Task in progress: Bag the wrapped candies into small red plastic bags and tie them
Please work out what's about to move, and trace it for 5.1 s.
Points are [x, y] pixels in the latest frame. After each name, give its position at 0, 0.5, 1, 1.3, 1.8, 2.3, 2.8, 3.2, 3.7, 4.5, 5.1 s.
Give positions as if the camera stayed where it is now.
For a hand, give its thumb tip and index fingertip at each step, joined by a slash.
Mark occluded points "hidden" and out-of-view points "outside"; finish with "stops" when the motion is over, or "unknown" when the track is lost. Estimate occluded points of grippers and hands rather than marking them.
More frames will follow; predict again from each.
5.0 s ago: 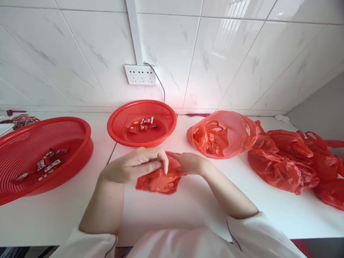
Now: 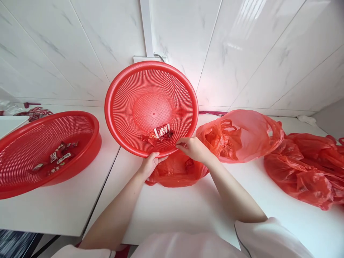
red plastic colander: [152, 110] [162, 110] [148, 107] [145, 108] [166, 107] [155, 106] [150, 103] [154, 103] [173, 107] [159, 102] [160, 103]
dark wrapped candy: [170, 134] [172, 144] [175, 150] [178, 163] [177, 167] stops
small yellow-tipped wrapped candy: hidden hidden hidden hidden [171, 139] [174, 145] [172, 152] [167, 165] stops
red wrapped candy: [149, 139] [149, 139] [149, 139] [149, 139] [149, 139] [149, 139] [149, 139] [149, 139] [165, 151] [176, 148] [184, 174]
left hand: [160, 151]/[165, 145] [163, 154]/[169, 148] [158, 150]/[164, 145] [157, 149]/[162, 144] [164, 155]/[168, 148] [160, 152]/[165, 144] [158, 150]/[164, 144] [161, 152]/[165, 144] [166, 158]/[169, 147] [161, 153]/[165, 143] [163, 153]/[166, 144]
right hand: [178, 146]/[175, 146] [173, 156]/[170, 144] [177, 151]/[173, 146] [177, 158]/[174, 159] [170, 150]/[167, 139] [173, 148]/[170, 141] [174, 157]/[173, 151] [172, 147]/[169, 146] [164, 153]/[161, 146] [175, 141]/[176, 148] [180, 141]/[177, 139]

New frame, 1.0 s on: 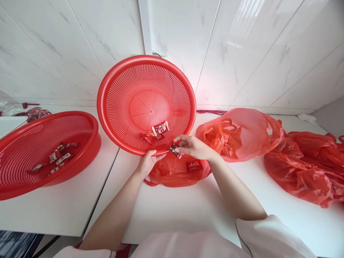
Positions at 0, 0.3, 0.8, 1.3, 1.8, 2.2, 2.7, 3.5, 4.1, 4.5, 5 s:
red plastic colander: [147, 107] [144, 107] [165, 106] [154, 105] [149, 102] [153, 102] [173, 106] [158, 102] [160, 102] [171, 104] [153, 101]
dark wrapped candy: [175, 150] [178, 163] [177, 167] stops
small yellow-tipped wrapped candy: hidden hidden [170, 138] [174, 144] [172, 152] [167, 165] stops
red wrapped candy: [147, 138] [147, 138] [147, 138] [147, 138] [147, 138] [147, 138] [165, 151] [176, 148] [184, 173] stops
red and white candy packet: [160, 128] [160, 128] [160, 128] [160, 128] [160, 128] [160, 128] [160, 128] [160, 128] [160, 128] [175, 140] [178, 137]
left hand: [157, 149]/[163, 144] [157, 149]/[162, 143] [164, 155]/[168, 147] [160, 151]/[164, 144] [158, 150]/[164, 144] [160, 152]/[165, 143] [166, 158]/[169, 147] [161, 152]/[165, 143] [162, 153]/[166, 143] [164, 156]/[168, 147] [158, 150]/[162, 142]
right hand: [176, 150]/[173, 145] [177, 158]/[174, 158] [169, 150]/[167, 139] [173, 148]/[170, 141] [174, 156]/[173, 150] [171, 146]/[169, 146] [164, 153]/[161, 146] [175, 141]/[175, 147] [180, 141]/[176, 139] [171, 151]/[168, 140] [181, 137]/[177, 137]

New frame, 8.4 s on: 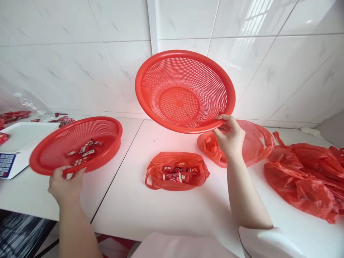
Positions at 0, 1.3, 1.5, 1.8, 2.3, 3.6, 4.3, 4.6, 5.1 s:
small red plastic bag: [177, 172] [177, 172] [177, 172] [177, 172] [177, 172] [176, 168] [173, 166] [173, 158] [165, 157]
red plastic colander: [185, 92] [42, 177] [63, 155] [72, 150] stops
red plastic colander: [77, 146] hidden hidden [151, 126] stops
right hand: [213, 127]/[217, 119] [106, 171]/[107, 162] [106, 164]/[106, 157] [105, 160]/[105, 152] [143, 181]/[135, 182] [219, 172]/[215, 168] unknown

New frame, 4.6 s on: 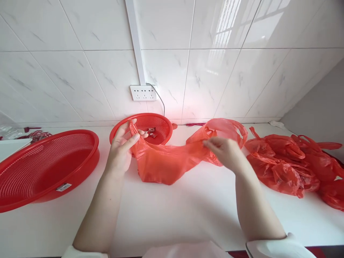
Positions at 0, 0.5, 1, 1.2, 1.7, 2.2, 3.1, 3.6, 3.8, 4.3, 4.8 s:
small red plastic bag: [167, 162] [158, 161] [158, 162] [161, 172] [166, 173] [159, 170] [165, 164] [172, 158] [176, 152] [185, 174] [258, 188]
left hand: [139, 134]/[135, 120] [152, 137]/[149, 121] [157, 145]/[154, 129] [178, 173]/[178, 158] [168, 148]/[171, 156] [165, 168]/[172, 158] [159, 150]/[164, 148] [148, 143]/[148, 149] [141, 142]/[138, 148] [158, 159]/[152, 165] [160, 160]/[160, 155]
right hand: [204, 143]/[208, 152] [194, 139]/[200, 121] [190, 137]/[183, 133] [177, 166]/[167, 166] [175, 151]/[168, 145] [171, 161]/[164, 158] [179, 146]/[178, 135] [209, 119]/[200, 122] [247, 114]/[236, 117] [178, 163]/[183, 153] [275, 183]/[243, 165]

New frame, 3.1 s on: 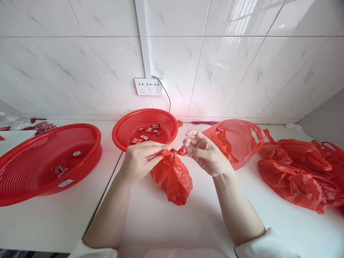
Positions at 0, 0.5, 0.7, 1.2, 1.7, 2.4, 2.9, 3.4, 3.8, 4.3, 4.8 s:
small red plastic bag: [173, 176] [181, 168] [187, 161] [192, 182] [279, 207] [294, 183] stops
large translucent red bag: [235, 143] [235, 143] [235, 143] [235, 143] [235, 143] [235, 143] [224, 125] [236, 124] [233, 129] [232, 119] [206, 127]
bunch of crumpled red bags: [223, 146] [223, 146] [223, 146] [223, 146] [223, 146] [223, 146] [220, 116] [222, 137] [213, 150] stops
small red plastic bag: hidden hidden hidden hidden hidden hidden hidden hidden hidden [218, 117] [204, 125]
left hand: [165, 154]/[170, 151] [153, 145]/[152, 151] [144, 143]/[140, 149] [162, 162]/[155, 167] [165, 163]/[164, 156] [164, 162]/[162, 156] [161, 160]/[160, 155] [161, 160]/[160, 155] [159, 160]/[159, 154] [160, 159]/[159, 154] [172, 152]/[167, 133]
right hand: [187, 150]/[187, 137] [225, 120]/[213, 122] [277, 116]/[259, 119] [183, 166]/[189, 154] [300, 200]/[260, 174] [255, 149]/[249, 141] [235, 131]/[237, 129] [222, 127]/[218, 128] [209, 130]/[213, 122] [222, 117]/[220, 114] unknown

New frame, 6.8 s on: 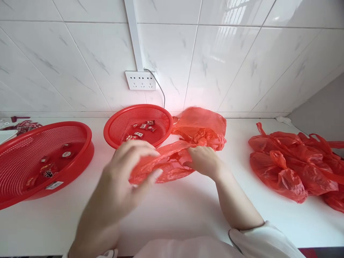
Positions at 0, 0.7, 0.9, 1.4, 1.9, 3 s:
red plastic colander: [139, 127] [139, 127] [139, 127] [139, 127] [139, 127] [137, 117]
small red plastic bag: [167, 152] [165, 160] [166, 163] [157, 173] [163, 175] [158, 180]
left hand: [156, 167]/[159, 158] [156, 175]/[155, 169] [161, 173]/[158, 176] [145, 176]/[150, 170] [159, 175]/[161, 165] [143, 158]/[144, 154]

